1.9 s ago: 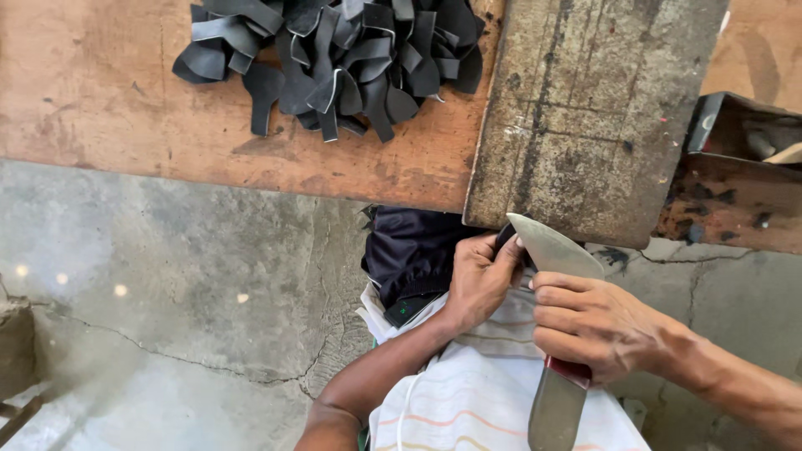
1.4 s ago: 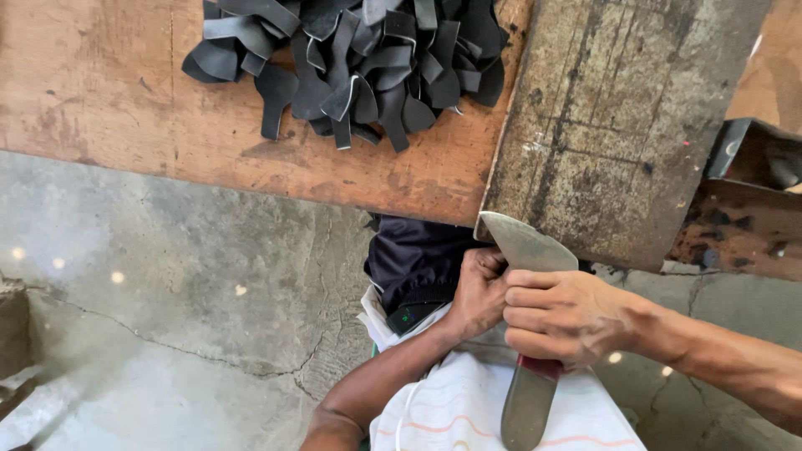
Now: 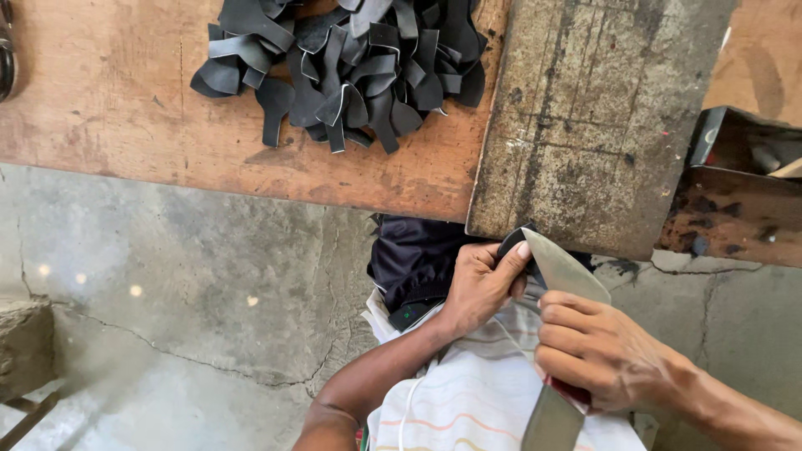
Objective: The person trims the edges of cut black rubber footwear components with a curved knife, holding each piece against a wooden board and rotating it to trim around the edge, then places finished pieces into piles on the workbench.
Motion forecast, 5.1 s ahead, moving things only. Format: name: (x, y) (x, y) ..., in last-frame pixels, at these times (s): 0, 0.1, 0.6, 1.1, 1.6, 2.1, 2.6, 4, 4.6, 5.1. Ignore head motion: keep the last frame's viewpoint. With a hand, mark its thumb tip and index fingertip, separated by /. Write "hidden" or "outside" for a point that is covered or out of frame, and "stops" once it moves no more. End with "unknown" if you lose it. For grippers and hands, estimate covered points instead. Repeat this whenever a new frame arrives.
curved knife with red grip: (570, 345) (565, 342) (536, 320) (551, 328) (548, 276) (595, 236) (578, 239) (733, 287) (741, 308) (753, 294)
black flared rubber piece: (514, 246) (515, 246) (508, 263) (511, 251) (506, 252) (515, 260) (534, 211) outside stops
left hand: (525, 248)/(525, 281) (528, 249)/(527, 282) (526, 260)/(537, 271) (525, 252)/(533, 271) (515, 259)/(517, 278) (522, 258)/(531, 249) (583, 183)/(569, 201) (618, 172)/(640, 141) (678, 223)/(715, 126) (673, 231)/(677, 172)
right hand: (545, 380)/(547, 360) (543, 379)/(545, 358) (521, 354)/(528, 338) (536, 365)/(544, 347) (519, 298)/(533, 289) (546, 264)/(557, 240) (540, 271)/(549, 242) (669, 276)/(688, 278) (678, 287)/(703, 295) (699, 270)/(712, 279)

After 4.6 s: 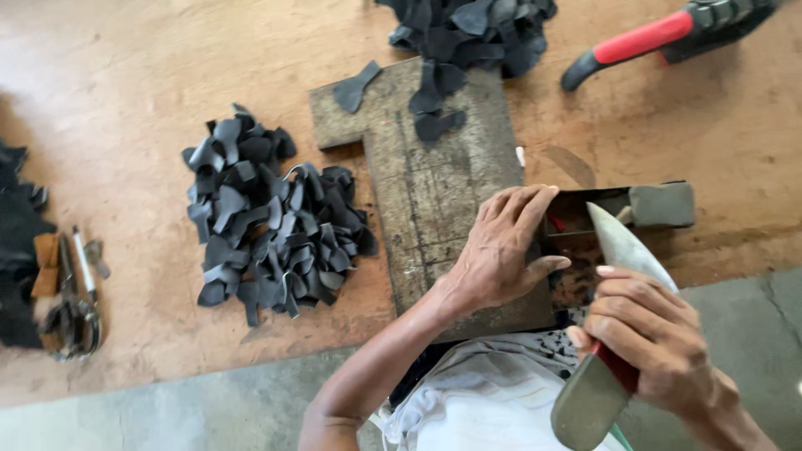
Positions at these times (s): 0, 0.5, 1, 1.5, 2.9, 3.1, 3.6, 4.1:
curved knife with red grip: (623, 326) (649, 304) (628, 291) (615, 286) (757, 188) (786, 271) (613, 274) (780, 296)
left hand: (566, 262)/(550, 186) (574, 266)/(553, 221) (564, 272)/(548, 223) (567, 273)/(550, 223) (567, 266)/(546, 217) stops
right hand: (571, 322)/(592, 323) (599, 296)/(614, 300) (581, 288)/(595, 289) (569, 282)/(583, 283) outside/(788, 194) (774, 277)/(765, 289) (572, 298)/(590, 286) outside

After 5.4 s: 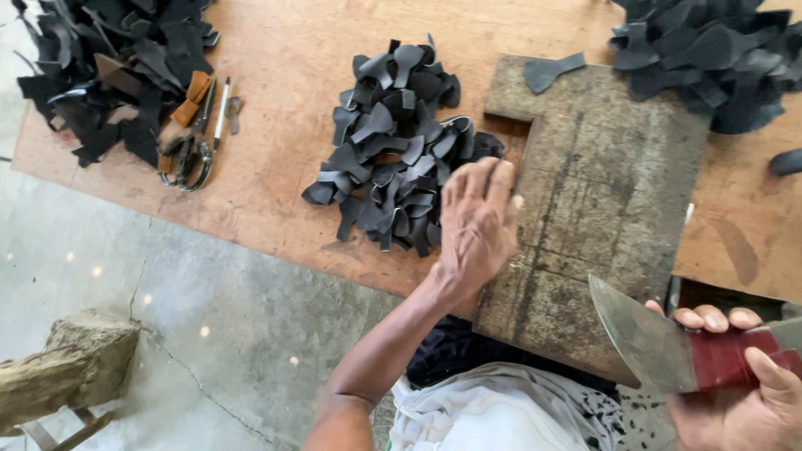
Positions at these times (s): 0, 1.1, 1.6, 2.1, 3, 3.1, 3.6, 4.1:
curved knife with red grip: (714, 357) (727, 364) (759, 377) outside outside outside outside (559, 448)
black flared rubber piece: hidden (496, 195) (521, 222) (546, 363) (547, 346) (549, 344) (551, 351) (552, 356)
left hand: (520, 204)/(507, 163) (493, 204)/(489, 189) (522, 227)/(527, 220) (544, 363)/(549, 371) (548, 343)/(562, 357) (551, 344)/(565, 358) (554, 350)/(558, 375) (553, 365)/(563, 376)
right hand: (756, 361)/(742, 339) (748, 366)/(754, 321) (790, 362)/(794, 327) outside/(574, 448) outside outside outside outside

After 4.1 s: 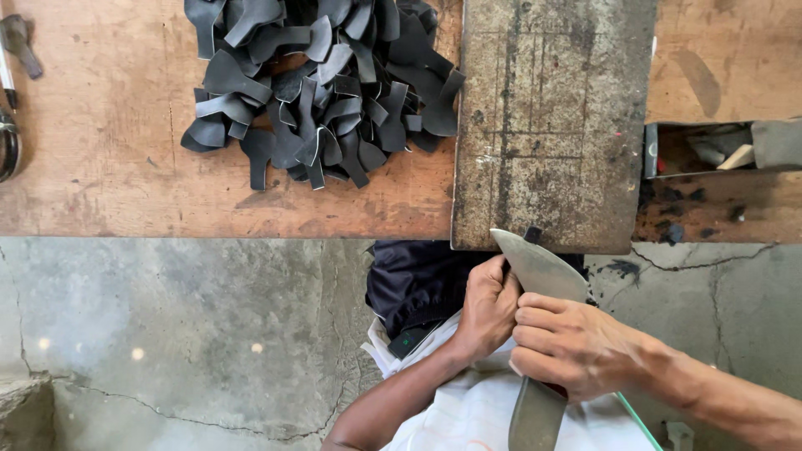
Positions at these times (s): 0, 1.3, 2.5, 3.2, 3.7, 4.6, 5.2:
curved knife with red grip: (548, 338) (535, 264) (558, 339) (536, 321) (555, 341) (555, 283) (562, 352)
black flared rubber piece: (518, 254) (497, 265) (512, 252) (504, 270) (513, 262) (503, 282) (478, 247)
left hand: (520, 262)/(531, 270) (520, 272)/(527, 273) (523, 255)/(529, 279) (519, 270)/(529, 284) (525, 265)/(531, 289) (491, 284)/(489, 314) (491, 260)/(514, 281)
right hand: (535, 377)/(538, 361) (519, 313)/(513, 296) (557, 386)/(546, 357) (533, 362)/(531, 340) (555, 393)/(551, 361) (540, 326)/(540, 302) (526, 395)/(543, 381)

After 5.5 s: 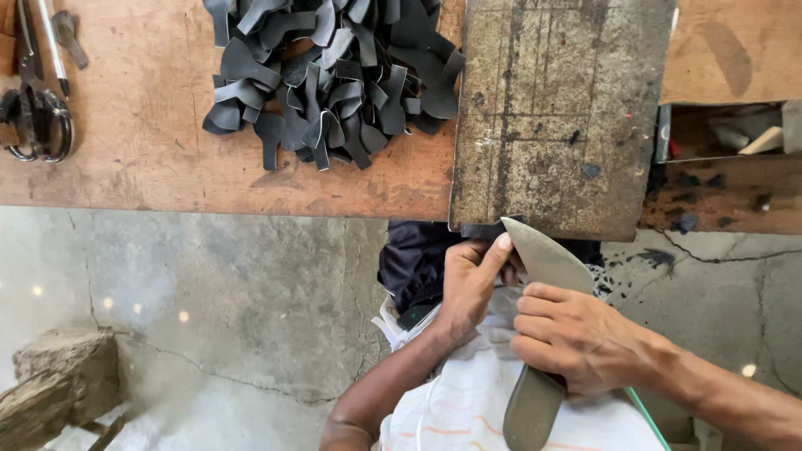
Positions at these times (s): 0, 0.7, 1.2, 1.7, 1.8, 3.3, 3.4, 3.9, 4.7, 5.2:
curved knife with red grip: (549, 332) (560, 328) (568, 337) (549, 324) (541, 290) (568, 341) (569, 342) (561, 329) (592, 293) (582, 284)
black flared rubber piece: (490, 234) (509, 220) (518, 232) (506, 249) (507, 254) (513, 232) (513, 231) (514, 248) (513, 232) (508, 233)
left hand: (508, 240)/(521, 263) (528, 228)/(533, 263) (538, 242)/(540, 276) (532, 269)/(544, 281) (532, 274)/(542, 286) (534, 240)/(543, 274) (533, 240)/(544, 273) (537, 264)/(543, 288) (520, 259)/(511, 236) (515, 240)/(508, 224)
right hand: (538, 371)/(536, 349) (560, 377)/(543, 345) (574, 393)/(560, 356) (549, 356)/(541, 333) (536, 337)/(532, 314) (572, 400)/(556, 359) (569, 394)/(553, 358) (561, 380)/(548, 347) (545, 326)/(572, 312) (539, 325)/(562, 305)

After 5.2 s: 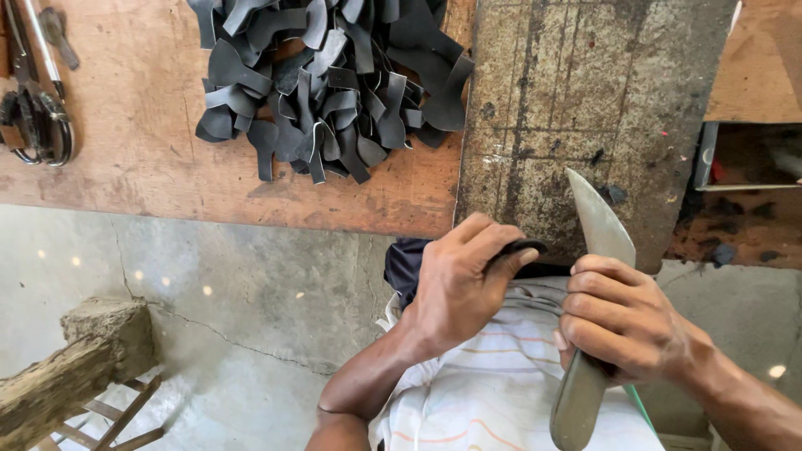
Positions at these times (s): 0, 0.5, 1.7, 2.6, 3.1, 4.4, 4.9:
curved knife with red grip: (599, 307) (586, 372) (581, 354) (557, 333) (573, 348) (560, 276) (559, 258)
black flared rubber piece: (520, 249) (516, 261) (534, 236) (529, 254) (542, 253) (618, 187) hidden
left hand: (527, 257)/(521, 239) (501, 254)/(523, 263) (545, 239)/(559, 264) (547, 256)/(559, 269) (557, 264)/(567, 277) (623, 190)/(617, 186) (488, 106)/(469, 67)
right hand: (549, 347)/(575, 328) (554, 428)/(567, 409) (574, 406)/(565, 372) (558, 381)/(541, 352) (573, 396)/(561, 364) (519, 295)/(528, 273) (502, 295)/(518, 277)

